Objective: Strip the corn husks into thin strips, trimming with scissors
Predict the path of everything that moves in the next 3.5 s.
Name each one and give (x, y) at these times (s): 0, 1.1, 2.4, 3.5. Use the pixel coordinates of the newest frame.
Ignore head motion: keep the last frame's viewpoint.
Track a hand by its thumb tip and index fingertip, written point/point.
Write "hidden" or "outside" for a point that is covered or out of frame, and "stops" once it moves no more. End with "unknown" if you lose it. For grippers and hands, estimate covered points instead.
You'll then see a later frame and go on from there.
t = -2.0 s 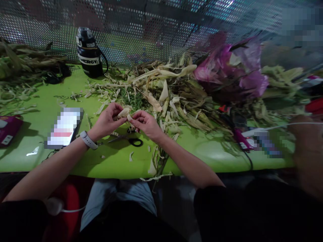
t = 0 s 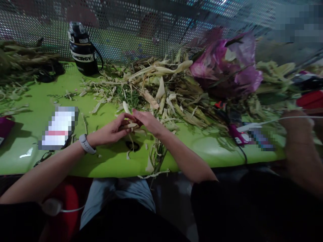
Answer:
pale corn husk strip: (129, 117) (136, 112) (130, 127) (119, 110)
left hand: (133, 133)/(137, 122) (129, 118)/(126, 115) (134, 135)/(131, 139) (129, 118)/(124, 123)
right hand: (130, 112)/(133, 125) (133, 115)/(135, 116) (126, 121)/(132, 124) (137, 113)/(137, 113)

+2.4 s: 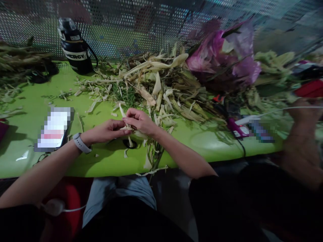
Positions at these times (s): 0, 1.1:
pale corn husk strip: (126, 126) (113, 109)
left hand: (130, 133)/(128, 137) (124, 116)/(119, 121)
right hand: (121, 119)/(128, 122) (132, 111)/(133, 111)

